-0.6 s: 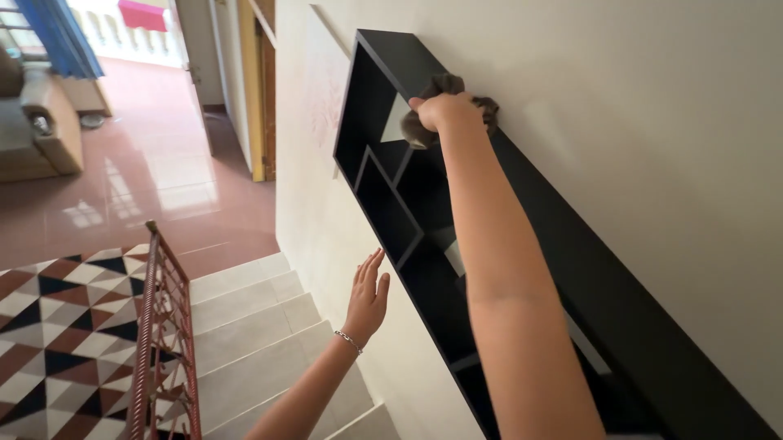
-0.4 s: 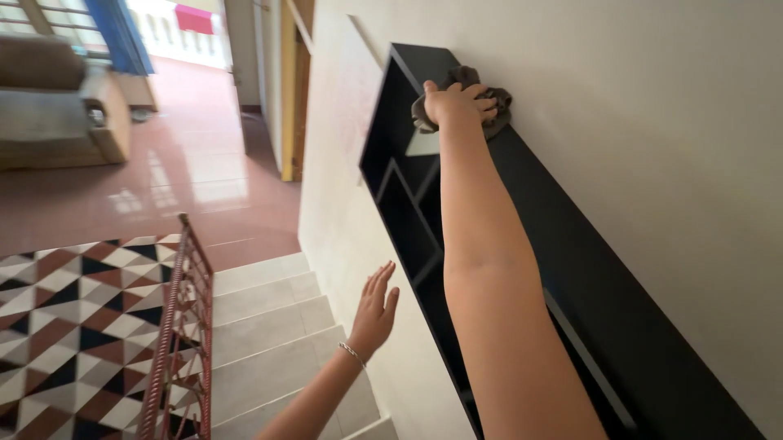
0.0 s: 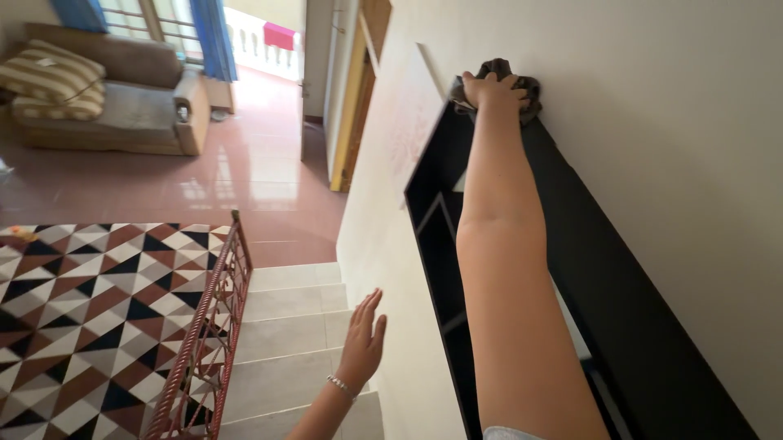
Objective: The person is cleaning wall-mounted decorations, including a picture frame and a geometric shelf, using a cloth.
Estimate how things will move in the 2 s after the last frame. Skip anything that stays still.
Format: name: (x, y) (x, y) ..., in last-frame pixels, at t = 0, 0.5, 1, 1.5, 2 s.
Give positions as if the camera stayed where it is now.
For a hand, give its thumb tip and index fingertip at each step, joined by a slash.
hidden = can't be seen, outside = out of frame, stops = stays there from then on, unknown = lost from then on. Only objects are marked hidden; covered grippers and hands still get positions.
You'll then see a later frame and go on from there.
dark gray-brown cleaning cloth: (495, 93) (436, 144) (443, 203) (441, 308) (443, 388)
left hand: (386, 318)/(382, 292) (358, 319)/(353, 294) (345, 329)/(344, 306) (358, 353)/(362, 328) (400, 373)/(408, 349)
right hand: (467, 71)/(493, 72) (423, 153)/(418, 147) (418, 223)/(419, 221) (428, 311)/(427, 307) (456, 392)/(452, 381)

